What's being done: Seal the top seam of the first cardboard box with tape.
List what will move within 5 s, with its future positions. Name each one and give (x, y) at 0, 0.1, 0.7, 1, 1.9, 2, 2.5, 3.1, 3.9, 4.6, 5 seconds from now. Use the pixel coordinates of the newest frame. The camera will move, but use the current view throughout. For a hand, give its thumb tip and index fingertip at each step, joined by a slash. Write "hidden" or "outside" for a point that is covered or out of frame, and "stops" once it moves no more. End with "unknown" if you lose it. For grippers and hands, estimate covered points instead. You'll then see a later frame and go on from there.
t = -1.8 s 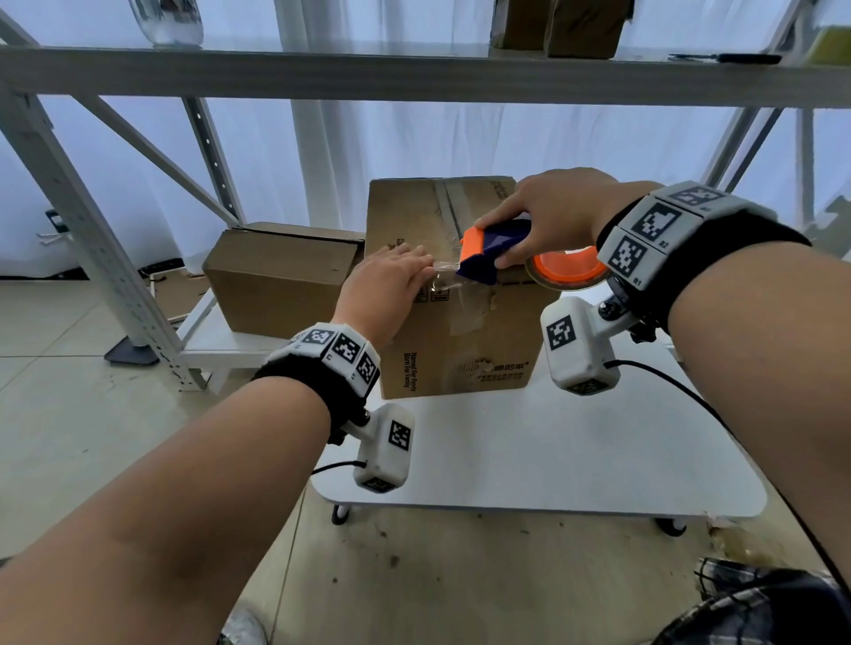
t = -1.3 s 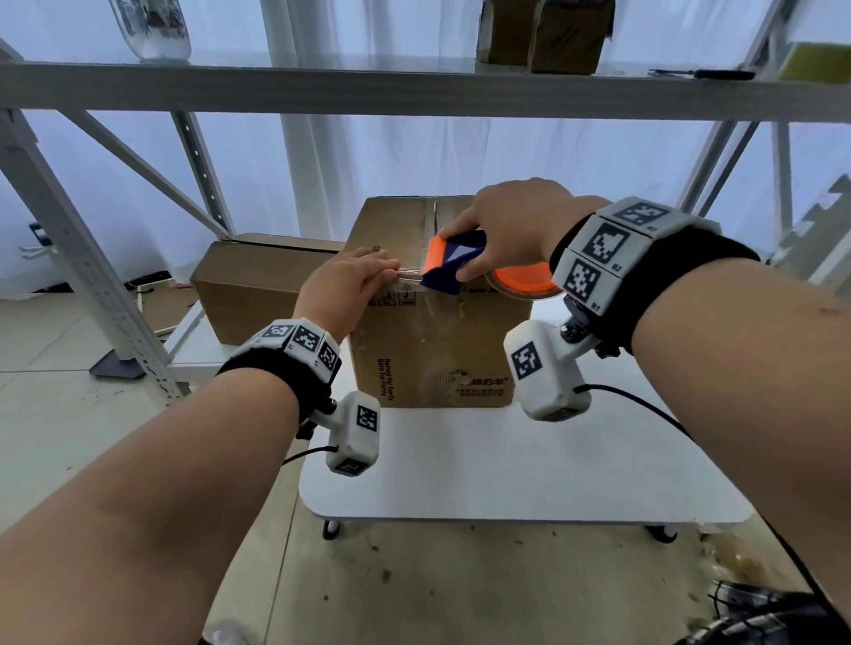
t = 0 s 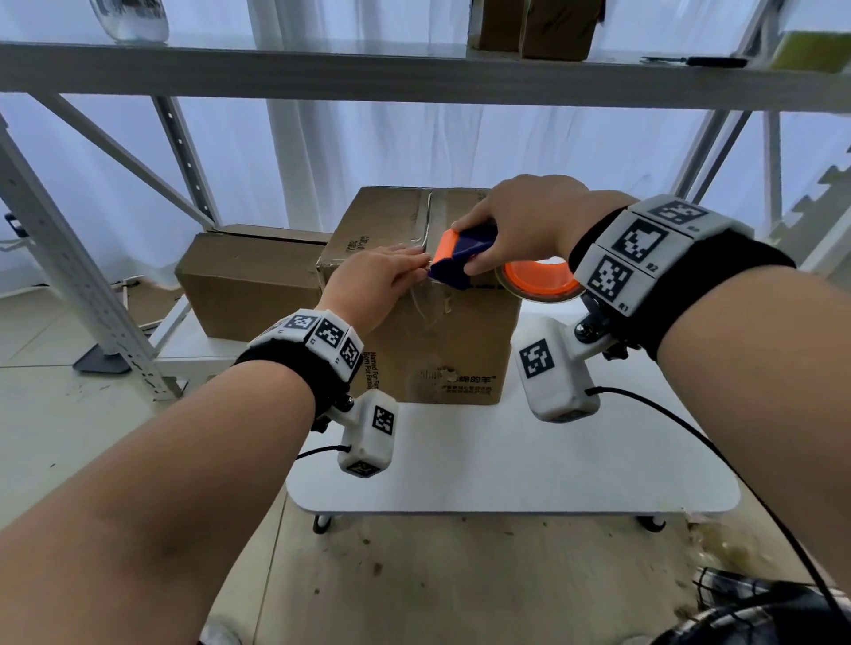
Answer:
printed cardboard box with taped seam: (425, 298) (427, 297) (426, 297) (427, 298) (429, 290) (429, 291) (405, 288) stops
orange and blue tape dispenser: (495, 261) (498, 261) (524, 265) (524, 266) (553, 257) (574, 261) (540, 270) (536, 263) (553, 266) (555, 262) (613, 276)
left hand: (424, 269)/(432, 249) (425, 270)/(434, 250) (411, 267)/(415, 247) (386, 263)/(389, 245) (450, 266)/(454, 251) (452, 266)/(454, 250) (418, 266)/(423, 252) (457, 266)/(462, 251) (454, 267)/(460, 246) (473, 269)/(481, 251) (475, 269)/(479, 251)
right hand: (462, 263)/(451, 222) (464, 264)/(451, 223) (496, 272)/(477, 223) (496, 270)/(476, 223) (519, 261)/(497, 219) (542, 268)/(521, 223) (511, 271)/(492, 226) (507, 269)/(485, 225) (530, 268)/(500, 226) (534, 264)/(501, 224) (592, 279)/(562, 241)

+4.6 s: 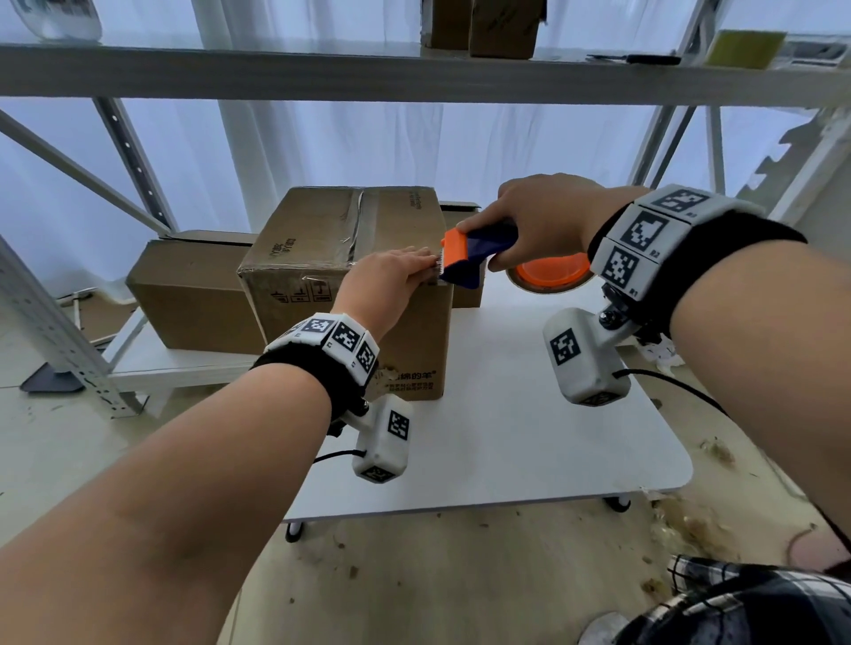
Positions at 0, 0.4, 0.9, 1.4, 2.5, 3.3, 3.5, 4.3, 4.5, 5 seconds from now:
printed cardboard box with taped seam: (352, 287) (355, 287) (354, 285) (338, 277) (343, 273) (338, 275) stops
orange and blue tape dispenser: (505, 257) (564, 269) (549, 274) (545, 259) (585, 292) (537, 340) (515, 349) (514, 381) (516, 393) (481, 411)
left hand: (427, 266)/(436, 248) (429, 267)/(434, 249) (454, 263)/(450, 254) (425, 261)/(434, 250) (428, 264)/(433, 243) (422, 263)/(429, 243) (422, 261)/(430, 243) (422, 263)/(430, 242) (422, 264)/(429, 243) (386, 264)/(396, 238)
right hand: (485, 259)/(452, 221) (542, 272)/(513, 236) (526, 276)/(497, 243) (519, 263)/(497, 220) (562, 301)/(547, 248) (523, 335)/(504, 310) (504, 342)/(489, 321) (505, 359)/(506, 357) (508, 370)/(527, 355) (409, 308)/(417, 249)

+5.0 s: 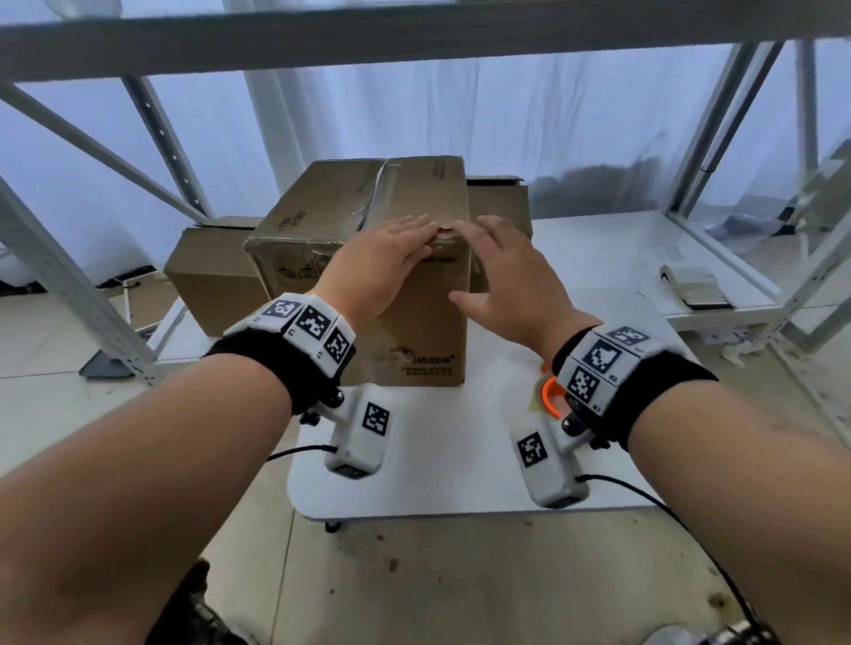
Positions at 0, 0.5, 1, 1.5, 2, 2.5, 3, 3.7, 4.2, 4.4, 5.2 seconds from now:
printed cardboard box with taped seam: (368, 266) (386, 272) (390, 277) (391, 273) (389, 274) (393, 271) (399, 266) (398, 264) stops
left hand: (425, 246)/(436, 216) (343, 242)/(346, 229) (351, 275)/(344, 231) (305, 275)/(310, 231) (347, 237)/(351, 222) (375, 243)/(370, 218) (445, 252)/(436, 220) (470, 241)/(469, 218) (484, 243)/(496, 210) (492, 233)/(502, 213) (497, 235)/(507, 223)
right hand: (451, 295)/(460, 229) (390, 220)/(433, 253) (387, 262)/(400, 224) (326, 261)/(358, 221) (350, 249)/(355, 228) (422, 219)/(424, 190) (493, 254)/(523, 192) (529, 259)/(527, 260) (569, 260)/(564, 251) (600, 264)/(587, 264) (520, 307)/(507, 307)

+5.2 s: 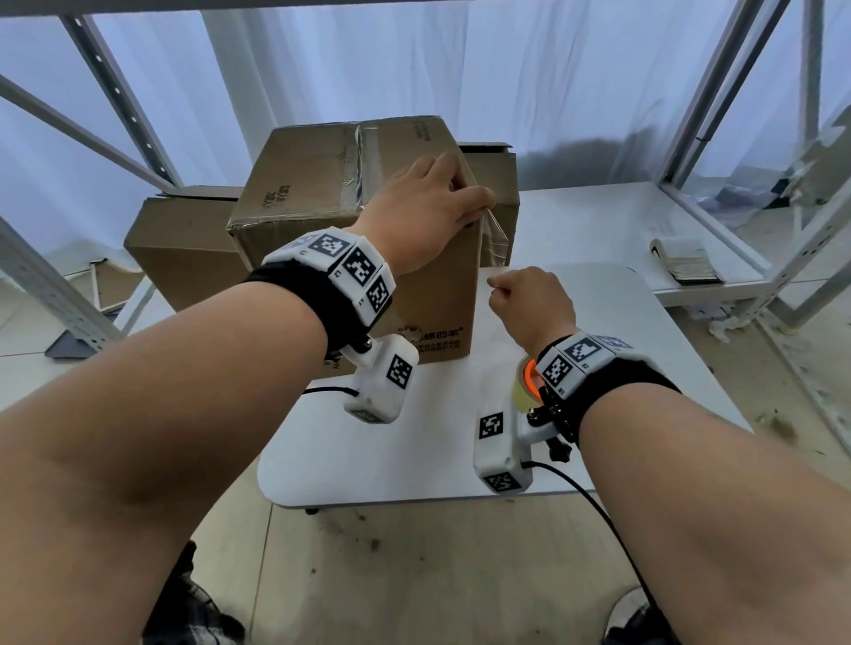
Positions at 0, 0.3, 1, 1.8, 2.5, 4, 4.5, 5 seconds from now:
left hand: (477, 205)/(488, 192) (472, 209)/(484, 199) (456, 215)/(471, 183) (456, 213)/(467, 181) (452, 216)/(463, 185) (440, 218)/(449, 192) (436, 227)/(448, 193) (425, 251)/(426, 204)
right hand: (502, 284)/(489, 283) (487, 288)/(474, 290) (546, 276)/(541, 272) (448, 317)/(479, 269) (465, 290)/(479, 274) (457, 246)/(465, 242) (441, 293)/(455, 192) (456, 259)/(457, 185)

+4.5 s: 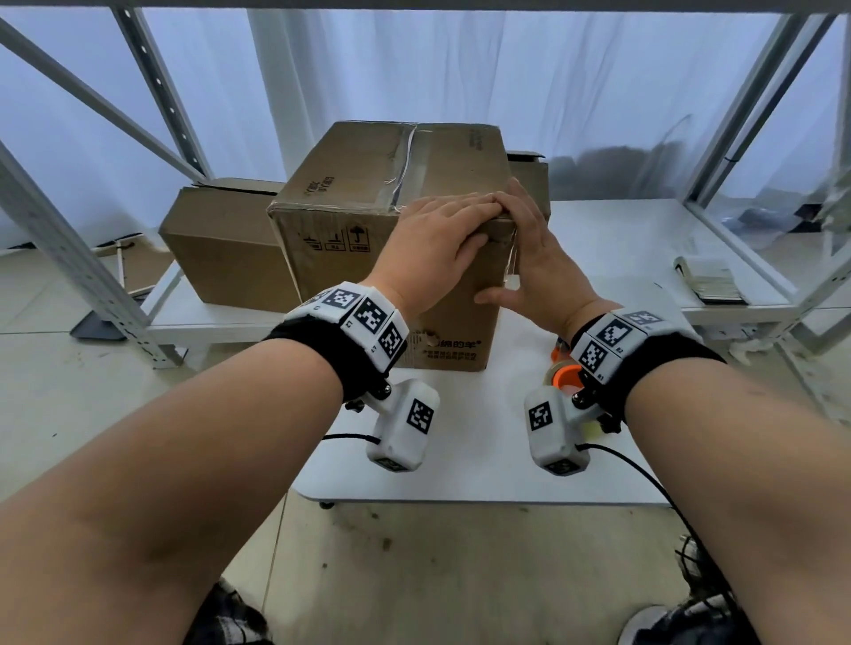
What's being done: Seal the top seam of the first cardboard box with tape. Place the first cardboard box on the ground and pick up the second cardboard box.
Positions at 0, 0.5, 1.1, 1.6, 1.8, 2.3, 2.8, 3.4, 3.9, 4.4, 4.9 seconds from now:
printed cardboard box with taped seam: (396, 239) (397, 240) (396, 236) (394, 238) (393, 238) (395, 238) (390, 236) (424, 251) (398, 285) (378, 278) (224, 251)
left hand: (481, 231)/(495, 199) (467, 255)/(472, 208) (467, 248)/(472, 202) (467, 246)/(471, 201) (467, 247)/(471, 202) (465, 214)/(474, 198) (437, 214)/(457, 184) (360, 232)/(357, 200) (363, 224)/(357, 211) (231, 207)/(229, 225) (35, 237)/(42, 274)
right hand: (477, 296)/(499, 198) (495, 264)/(502, 191) (488, 249)/(514, 287) (478, 327)/(498, 341) (488, 302)/(508, 314) (491, 209)/(516, 226) (478, 220)/(474, 191) (506, 187)/(518, 177) (494, 204)/(509, 176) (456, 195)/(510, 190) (244, 189)/(308, 180)

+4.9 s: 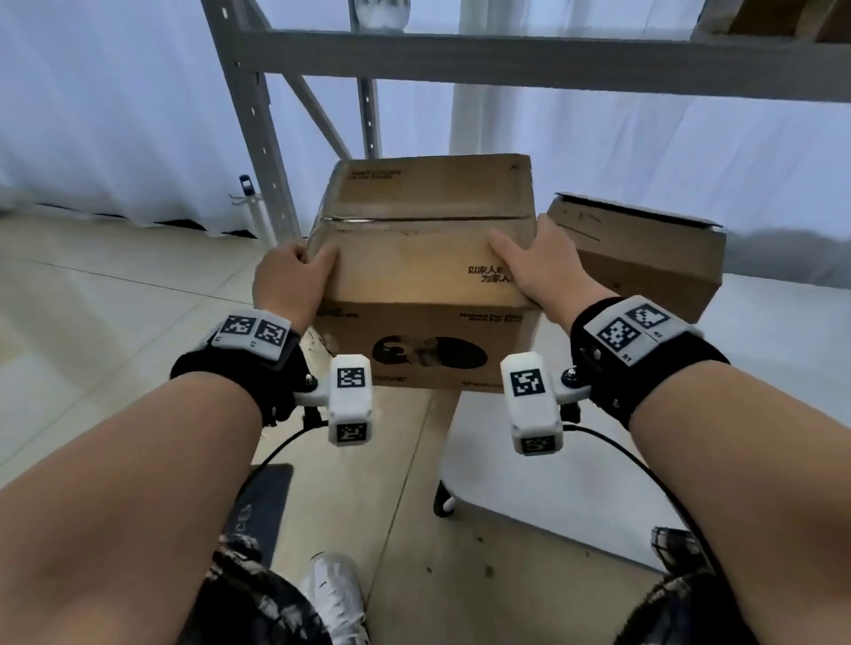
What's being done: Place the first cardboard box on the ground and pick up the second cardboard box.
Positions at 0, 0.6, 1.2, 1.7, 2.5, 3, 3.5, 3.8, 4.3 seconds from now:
printed cardboard box with taped seam: (425, 270) (360, 279) (385, 378) (385, 397) stops
plain cardboard box with loose flaps: (433, 262) (433, 262) (433, 262) (433, 262) (438, 244) (420, 248) (405, 190) (477, 219) (636, 337)
left hand: (335, 241)/(323, 267) (280, 228)/(257, 254) (354, 344)/(322, 328) (373, 320)/(356, 317) (394, 248)/(356, 231) (379, 259)/(337, 263) (349, 199)/(297, 207) (395, 203)/(325, 204) (537, 295)/(499, 269)
right hand: (484, 228)/(521, 225) (407, 242)/(428, 254) (414, 352)/(434, 348) (453, 283)/(462, 268) (470, 284)/(480, 275) (472, 273)/(488, 276) (488, 206)/(508, 197) (565, 214)/(574, 209) (712, 327)/(706, 317)

